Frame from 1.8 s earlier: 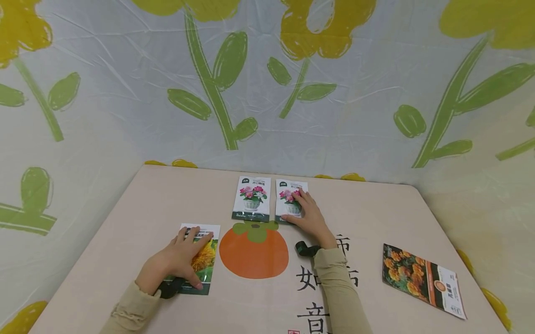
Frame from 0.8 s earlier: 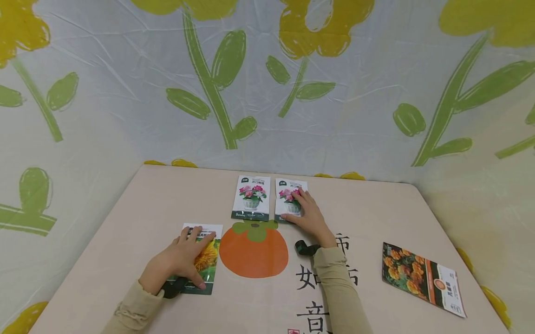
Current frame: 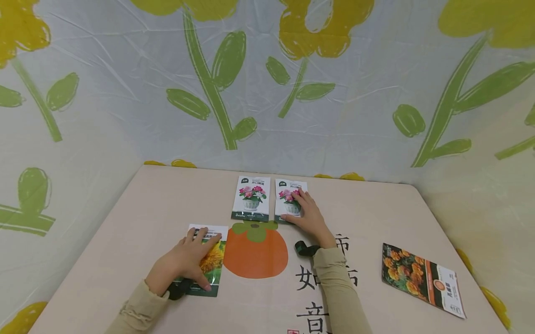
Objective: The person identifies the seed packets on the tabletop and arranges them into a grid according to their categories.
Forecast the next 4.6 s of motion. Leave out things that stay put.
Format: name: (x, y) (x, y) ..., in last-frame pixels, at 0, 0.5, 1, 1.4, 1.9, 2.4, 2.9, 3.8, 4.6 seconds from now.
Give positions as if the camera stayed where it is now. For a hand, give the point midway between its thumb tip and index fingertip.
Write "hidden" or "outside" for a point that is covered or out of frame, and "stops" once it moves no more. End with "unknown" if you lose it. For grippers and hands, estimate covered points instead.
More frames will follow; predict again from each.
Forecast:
yellow flower seed packet: (203, 260) (206, 260) (211, 260) (212, 261) (215, 261) (219, 261) (220, 260) stops
left hand: (225, 260) (227, 262) (233, 263) (235, 263) (238, 263) (242, 262) (241, 263) (243, 264) (246, 263)

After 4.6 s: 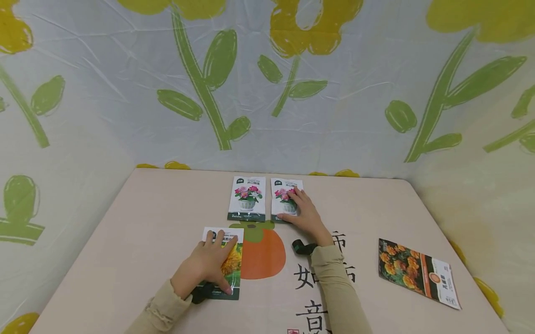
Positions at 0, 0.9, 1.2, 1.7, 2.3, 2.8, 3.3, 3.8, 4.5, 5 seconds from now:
yellow flower seed packet: (221, 263) (227, 262) (229, 262) (233, 262) (236, 262) (238, 262) (240, 262) stops
left hand: (244, 264) (250, 264) (253, 264) (257, 264) (260, 264) (262, 264) stops

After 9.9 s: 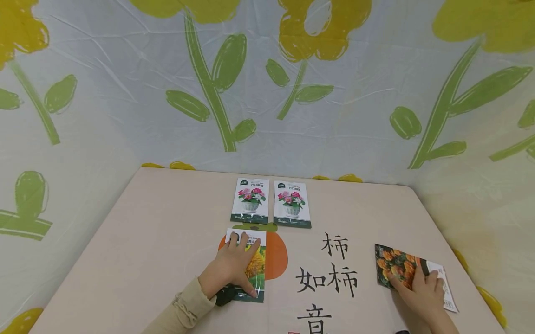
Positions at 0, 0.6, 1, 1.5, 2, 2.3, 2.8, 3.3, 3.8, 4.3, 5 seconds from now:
orange marigold seed packet: (412, 276) (404, 272) (397, 269) (393, 270) (389, 271) (386, 274) (382, 275) stops
right hand: (415, 269) (407, 267) (401, 264) (398, 266) (394, 268) (391, 269) (385, 272) (381, 274) (380, 271) (386, 276) (383, 277)

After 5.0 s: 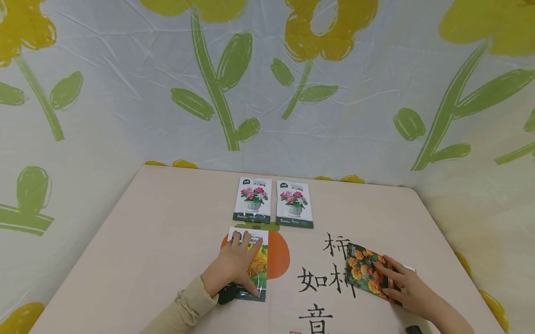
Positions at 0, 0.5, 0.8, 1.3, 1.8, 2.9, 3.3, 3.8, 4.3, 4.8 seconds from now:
orange marigold seed packet: (383, 277) (379, 275) (375, 275) (370, 275) (368, 276) (366, 277) (366, 277) (366, 277) (361, 276) (354, 275)
right hand: (385, 278) (381, 275) (378, 273) (373, 272) (369, 273) (373, 279) (371, 279) (370, 278) (364, 276) (354, 276)

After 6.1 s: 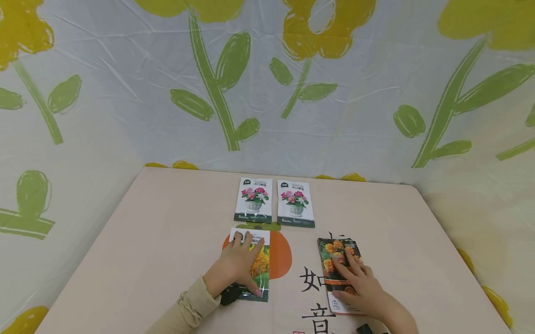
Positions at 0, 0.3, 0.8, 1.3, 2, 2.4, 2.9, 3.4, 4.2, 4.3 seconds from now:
orange marigold seed packet: (344, 275) (341, 275) (338, 274) (338, 275) (338, 274) (338, 275) (338, 275) (336, 275) (330, 273) (330, 273)
right hand: (340, 276) (337, 276) (336, 276) (336, 275) (337, 273) (336, 272) (335, 272) (334, 272) (328, 271) (327, 271)

